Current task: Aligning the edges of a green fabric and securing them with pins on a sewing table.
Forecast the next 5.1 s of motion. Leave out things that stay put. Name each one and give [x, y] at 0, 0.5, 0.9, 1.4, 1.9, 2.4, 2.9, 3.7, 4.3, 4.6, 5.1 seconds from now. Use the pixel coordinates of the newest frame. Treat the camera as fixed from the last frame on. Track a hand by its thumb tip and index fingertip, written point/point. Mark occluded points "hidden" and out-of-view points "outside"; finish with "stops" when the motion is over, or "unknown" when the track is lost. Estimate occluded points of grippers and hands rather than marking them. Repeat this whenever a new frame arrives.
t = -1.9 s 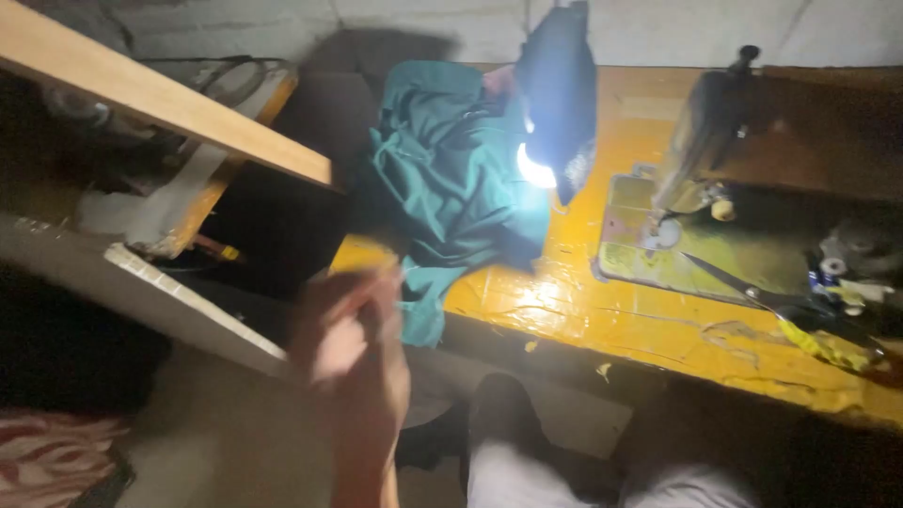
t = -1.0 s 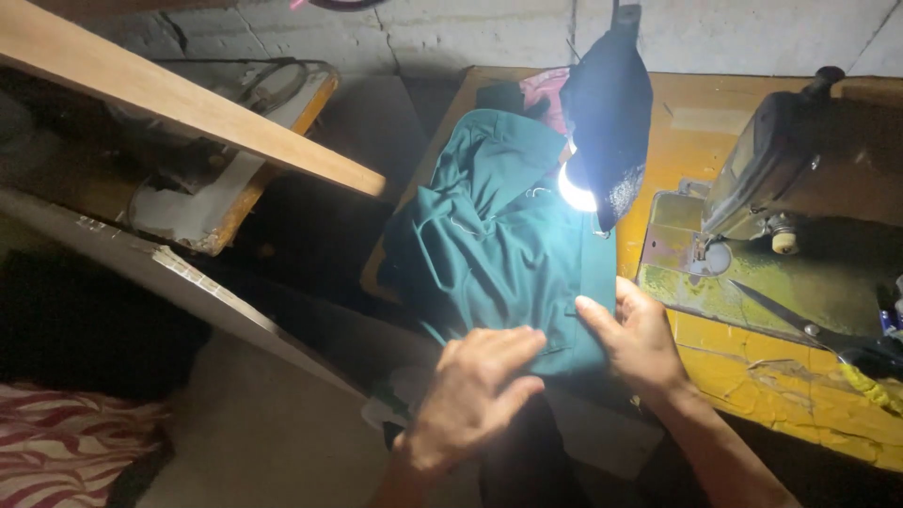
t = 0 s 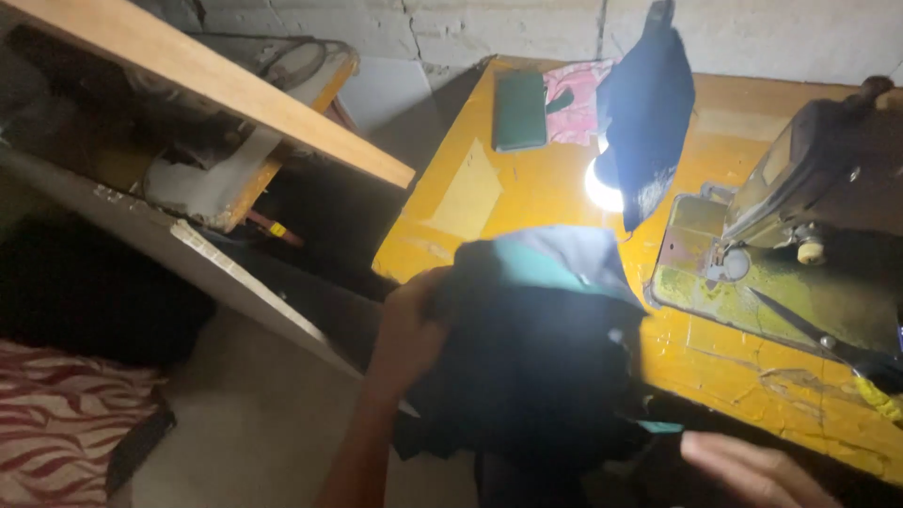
green fabric garment: [536, 346] outside outside outside outside outside outside outside outside outside [671, 475]
left hand: [459, 296]/[464, 270] outside [508, 437]/[536, 419] outside/[442, 500] outside/[416, 488] [489, 502]/[495, 474] outside [606, 463]/[615, 462] [586, 423]/[597, 428] [534, 353]/[545, 358] [542, 324]/[557, 317]
right hand: outside/[686, 447] outside/[661, 472] outside unknown

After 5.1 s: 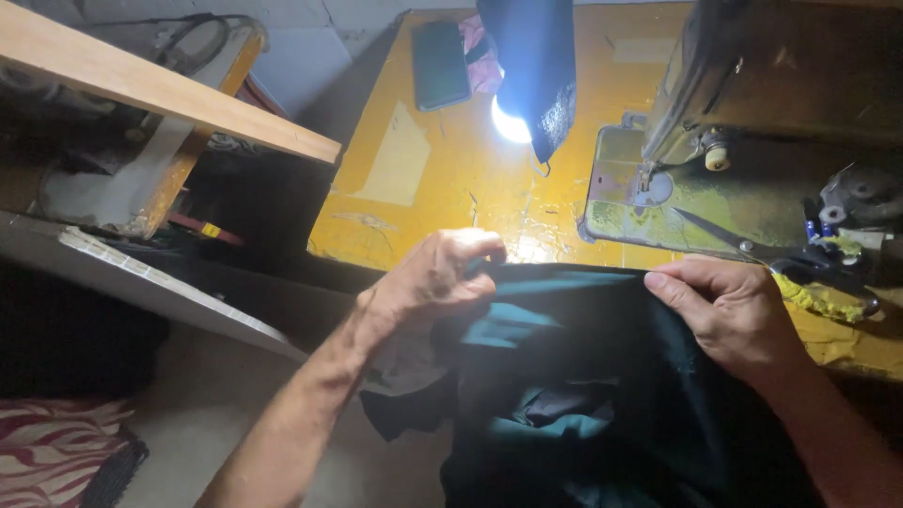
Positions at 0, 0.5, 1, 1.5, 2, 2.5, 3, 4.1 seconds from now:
green fabric garment: [578, 381] [632, 334] [584, 315] [598, 299] [585, 278] [570, 298] [560, 293] [576, 294]
left hand: [484, 275]/[498, 267] [456, 206]/[470, 200] [391, 93]/[397, 111] [421, 119]/[434, 119] [557, 203]/[557, 233] [568, 217]/[570, 239] stops
right hand: [650, 283]/[645, 284] [676, 261]/[665, 254] [665, 300]/[659, 275] [683, 280]/[673, 277] [681, 280]/[666, 266] [652, 317]/[652, 301] [590, 230]/[597, 236] [653, 250]/[647, 253]

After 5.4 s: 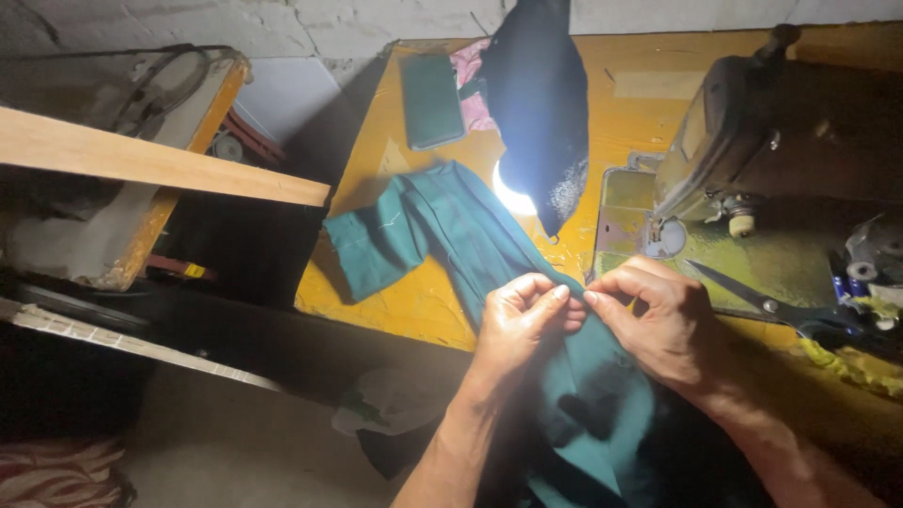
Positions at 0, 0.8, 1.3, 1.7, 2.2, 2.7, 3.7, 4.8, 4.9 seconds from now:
green fabric garment: [564, 360] [546, 321] [573, 339] [541, 310] [517, 330] [502, 349] [457, 406] [571, 372] [559, 375]
left hand: [567, 287]/[567, 295] [449, 201]/[388, 176] [453, 330]/[448, 328] [371, 288]/[333, 284] [288, 315]/[294, 316] [224, 359]/[232, 346] outside [539, 282]/[542, 283] [547, 281]/[537, 292]
right hand: [592, 295]/[592, 296] [615, 286]/[611, 288] [718, 326]/[712, 308] [546, 358]/[548, 317] [540, 373]/[557, 375] [540, 318]/[538, 310] [598, 358]/[586, 346] [671, 361]/[667, 352] [656, 354]/[647, 349]

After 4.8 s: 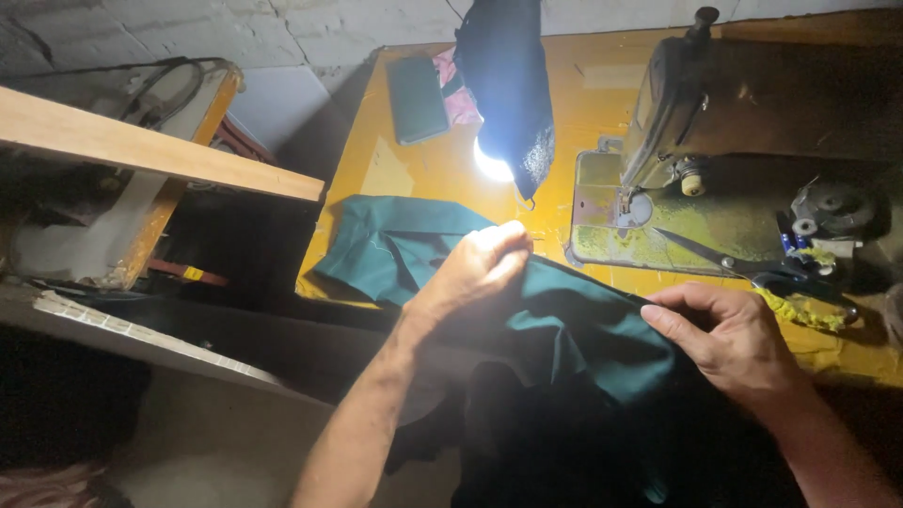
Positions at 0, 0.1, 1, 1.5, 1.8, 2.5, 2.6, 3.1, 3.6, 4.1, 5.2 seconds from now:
green fabric garment: [557, 332] [547, 334] [533, 316] [541, 345] [547, 342] [545, 343] [547, 344] [550, 342] [553, 337] [556, 345] [563, 336]
scissors with yellow-wrapped handles: [759, 272] [759, 272] [759, 272] [759, 272] [759, 272] [759, 272] [759, 272] [759, 272] [759, 272] [759, 272] [723, 260]
left hand: [524, 251]/[527, 253] [530, 247]/[522, 259] [502, 253]/[492, 262] [525, 270]/[540, 285] [528, 270]/[541, 281] [530, 269]/[541, 279] [535, 272]/[541, 281] [531, 267]/[538, 272] [528, 264]/[537, 276] [532, 262]/[538, 275] [531, 266]/[539, 283]
right hand: [646, 316]/[643, 309] [632, 309]/[624, 307] [567, 284]/[562, 275] [571, 271]/[563, 264] [555, 265]/[538, 266] [545, 265]/[547, 268] [542, 264]/[562, 275] [553, 264]/[561, 272] [591, 256]/[599, 264] [546, 262]/[561, 272] [695, 261]/[695, 252]

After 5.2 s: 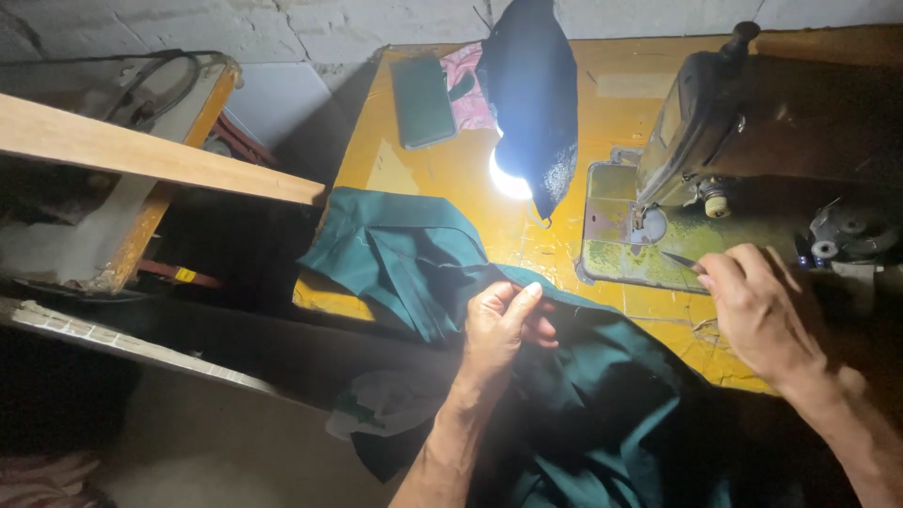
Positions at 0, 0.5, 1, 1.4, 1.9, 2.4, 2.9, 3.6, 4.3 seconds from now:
green fabric garment: [571, 360] [573, 368] [556, 355] [516, 341] [506, 326] [539, 323] [536, 367] [572, 309] [551, 283]
scissors with yellow-wrapped handles: [734, 282] [683, 289] [760, 271] [749, 280] stops
left hand: [539, 285]/[546, 303] [536, 287]/[549, 305] [511, 300]/[519, 291] [430, 313]/[425, 327] [347, 285]/[351, 275] [412, 314]/[361, 278] [505, 350]/[501, 296] [492, 242]/[483, 222] [559, 284]/[550, 290]
right hand: [704, 281]/[705, 272] [588, 306]/[625, 306] [650, 261]/[633, 253] [559, 311]/[572, 289] [582, 282]/[601, 257] [540, 383]/[508, 373] [584, 347]/[572, 316] [566, 242]/[575, 261] [584, 243]/[566, 230]

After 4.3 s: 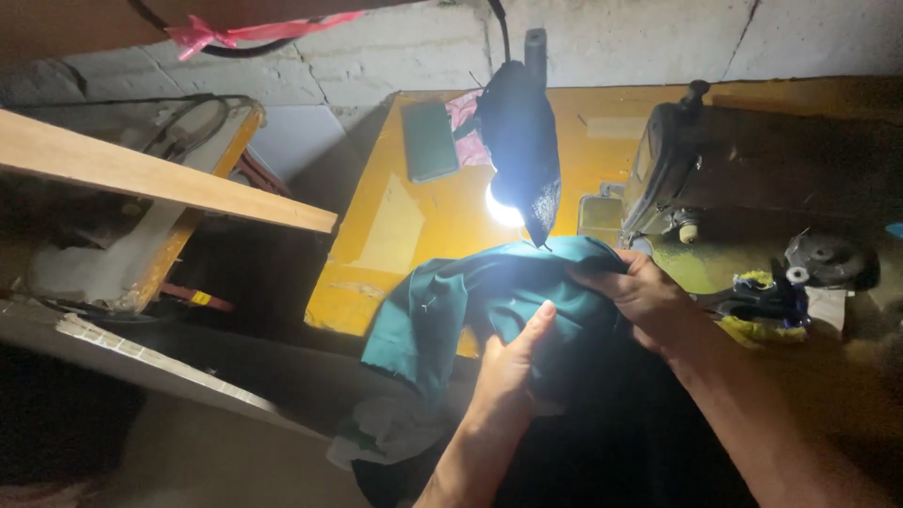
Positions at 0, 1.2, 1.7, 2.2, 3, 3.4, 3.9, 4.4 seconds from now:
green fabric garment: [543, 303] [558, 317] [551, 329] [551, 338] [554, 333] [551, 346] [537, 336] [495, 317]
left hand: [550, 303]/[543, 311] [568, 300]/[545, 291] [563, 300]/[536, 295] [548, 293]/[526, 288] [555, 297]/[530, 289] [558, 304]/[538, 294] [544, 297]/[516, 305] [542, 299]/[516, 327]
right hand: [572, 267]/[556, 256] [561, 252]/[569, 256] [570, 301]/[576, 299] [577, 309]/[589, 319] [580, 310]/[597, 321] [572, 317]/[572, 325] [562, 307]/[577, 288] [520, 384]/[517, 384]

